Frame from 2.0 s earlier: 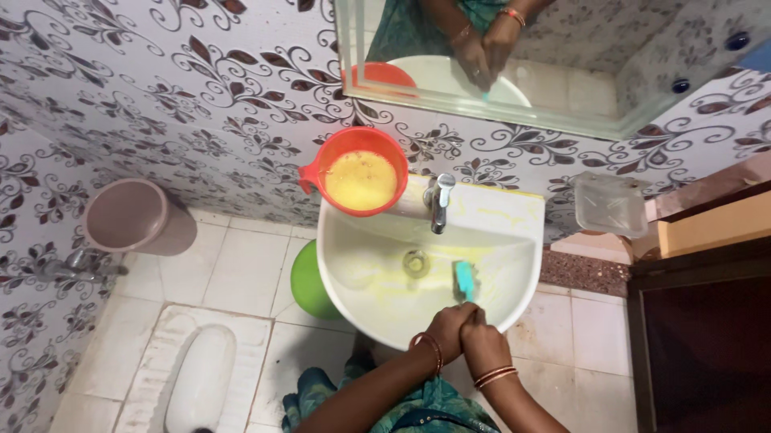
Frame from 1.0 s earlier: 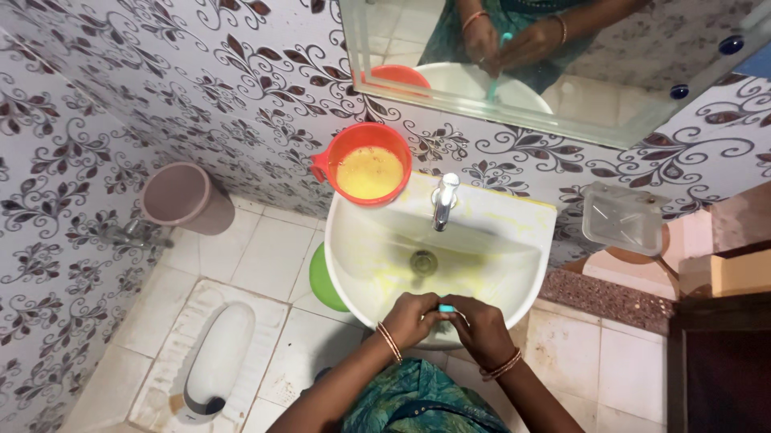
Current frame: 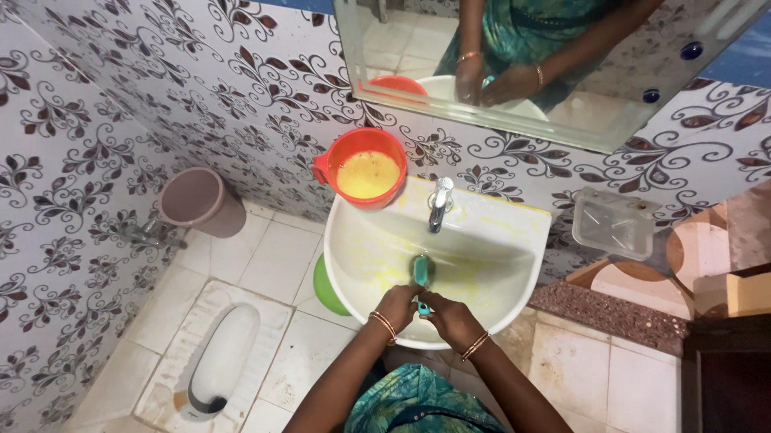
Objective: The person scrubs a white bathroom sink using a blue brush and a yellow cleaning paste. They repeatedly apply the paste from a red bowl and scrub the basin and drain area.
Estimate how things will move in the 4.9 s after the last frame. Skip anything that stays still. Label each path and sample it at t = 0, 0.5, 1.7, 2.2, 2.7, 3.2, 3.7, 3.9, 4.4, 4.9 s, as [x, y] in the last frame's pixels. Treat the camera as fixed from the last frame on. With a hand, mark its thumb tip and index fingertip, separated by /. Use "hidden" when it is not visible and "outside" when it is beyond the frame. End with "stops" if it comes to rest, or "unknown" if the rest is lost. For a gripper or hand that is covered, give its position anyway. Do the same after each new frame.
turquoise scrub brush: [422, 286] [444, 305] [447, 305] [441, 281] [421, 288] [407, 305] [400, 283] [398, 294] [388, 284] [446, 285]
left hand: [417, 303]/[423, 291] [434, 323]/[443, 311] [438, 327]/[451, 317] [437, 302]/[445, 295] [421, 314]/[428, 305] [410, 335]/[414, 324] [407, 311]/[412, 303] [407, 327]/[407, 306] [397, 309]/[401, 299] [451, 311]/[450, 302]
right hand: [423, 315]/[420, 295] [439, 331]/[438, 309] [456, 340]/[447, 315] [450, 319]/[437, 300] [431, 326]/[421, 307] [422, 347]/[413, 322] [411, 317]/[406, 299] [408, 334]/[404, 319] [414, 314]/[397, 299] [451, 326]/[453, 312]

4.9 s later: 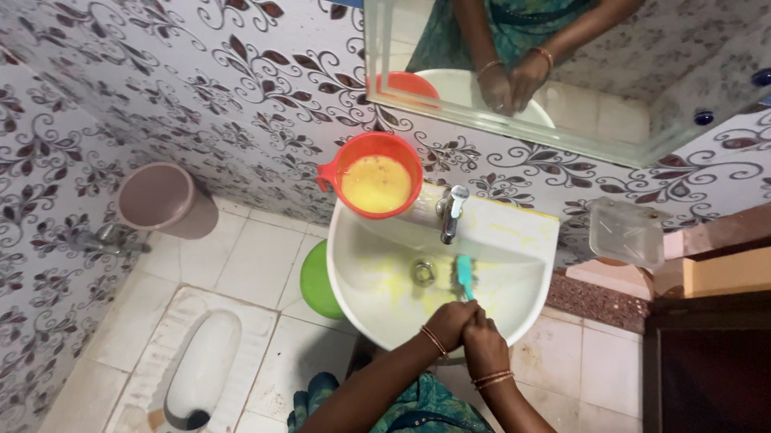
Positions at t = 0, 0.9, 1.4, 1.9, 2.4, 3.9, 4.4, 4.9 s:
turquoise scrub brush: [469, 293] [442, 304] [398, 273] [399, 303] [414, 324] [450, 287] [426, 312] [507, 299]
left hand: [477, 321]/[475, 312] [454, 332]/[456, 325] [422, 297]/[422, 290] [446, 323]/[441, 321] [449, 342]/[445, 335] [458, 315]/[457, 305] [452, 357]/[450, 343] [506, 324]/[507, 313]
right hand: [477, 336]/[477, 321] [464, 339]/[458, 335] [422, 305]/[422, 290] [444, 331]/[438, 316] [459, 348]/[450, 332] [469, 332]/[464, 325] [470, 361]/[453, 338] [495, 337]/[498, 330]

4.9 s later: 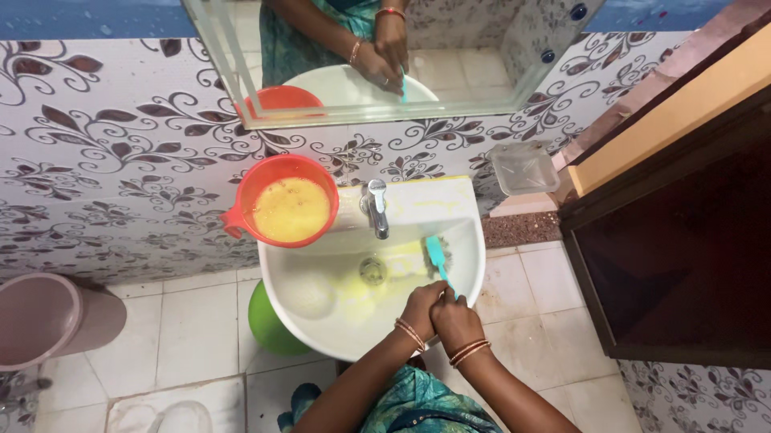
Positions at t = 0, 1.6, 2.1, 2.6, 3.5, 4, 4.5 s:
turquoise scrub brush: [445, 277] hidden [489, 263] [430, 304] [386, 329] [410, 329] [390, 350]

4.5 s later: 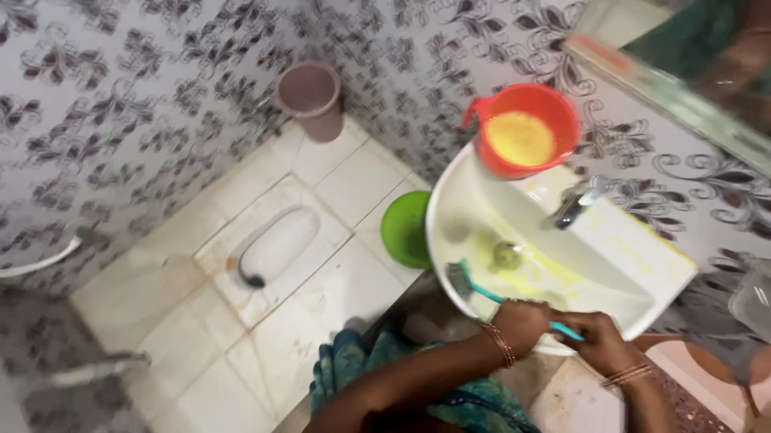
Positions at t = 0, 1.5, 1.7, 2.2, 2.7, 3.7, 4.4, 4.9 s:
turquoise scrub brush: [498, 300] [517, 269] [527, 228] [514, 266] [515, 284] [548, 272] [561, 273] [598, 312]
left hand: [548, 325]/[545, 319] [560, 299]/[552, 289] [547, 262]/[546, 256] [542, 295]/[539, 285] [520, 316]/[522, 305] [536, 295]/[536, 289] [540, 306]/[561, 280] [574, 330]/[600, 312]
right hand: [553, 334]/[552, 318] [559, 311]/[558, 296] [543, 271]/[549, 257] [548, 305]/[543, 291] [540, 324]/[528, 311] [535, 308]/[537, 299] [550, 304]/[547, 283] [584, 339]/[594, 316]

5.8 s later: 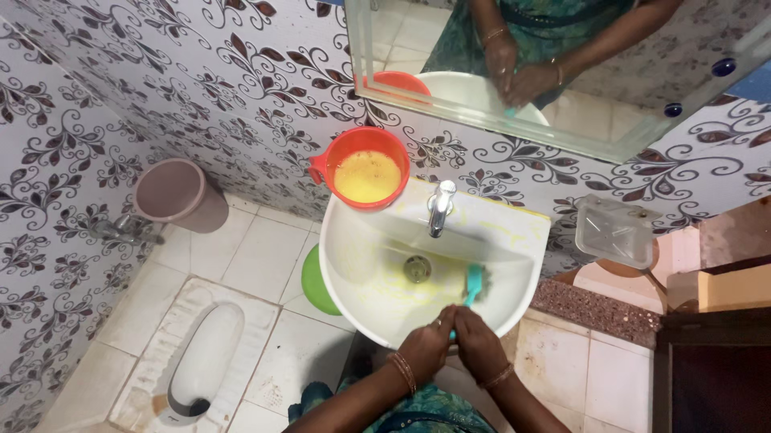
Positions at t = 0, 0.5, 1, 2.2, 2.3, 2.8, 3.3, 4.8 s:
turquoise scrub brush: [469, 300] [463, 309] [432, 312] [383, 283] [388, 294] [376, 280] [397, 313] [379, 307]
left hand: [451, 342]/[450, 304] [448, 345]/[450, 304] [467, 333]/[467, 301] [432, 299]/[435, 279] [442, 306]/[444, 287] [416, 299]/[419, 274] [430, 337]/[441, 309] [404, 342]/[402, 335]
right hand: [455, 334]/[452, 311] [460, 334]/[454, 311] [462, 325]/[459, 302] [429, 294]/[422, 288] [441, 299]/[432, 293] [422, 296]/[415, 292] [442, 333]/[433, 315] [408, 311]/[398, 310]

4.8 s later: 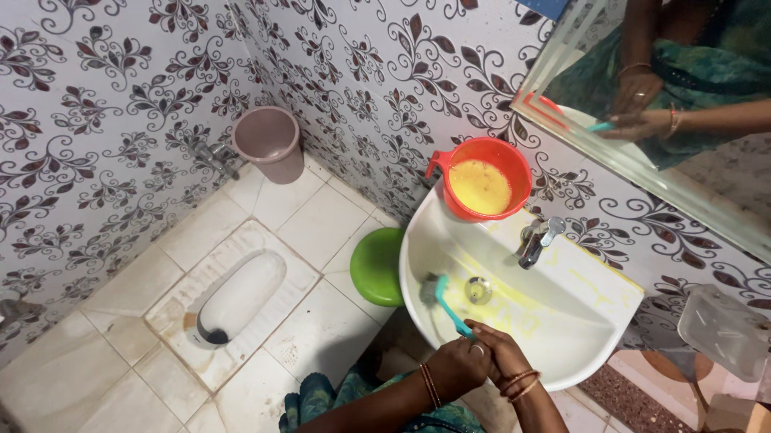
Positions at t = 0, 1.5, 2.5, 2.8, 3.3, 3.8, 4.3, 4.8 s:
turquoise scrub brush: [454, 316] [449, 267] [442, 283] [444, 258] [449, 268] [444, 265] [451, 278] [516, 234]
left hand: [479, 360]/[479, 354] [448, 326]/[459, 285] [478, 346]/[458, 294] [477, 316]/[462, 279] [469, 332]/[452, 293] [466, 331]/[449, 290] [466, 345]/[459, 299] [523, 348]/[529, 271]
right hand: [479, 331]/[466, 326] [462, 299]/[459, 277] [468, 312]/[457, 288] [458, 287]/[454, 262] [456, 296]/[458, 278] [450, 292]/[453, 277] [457, 308]/[457, 285] [533, 275]/[542, 257]

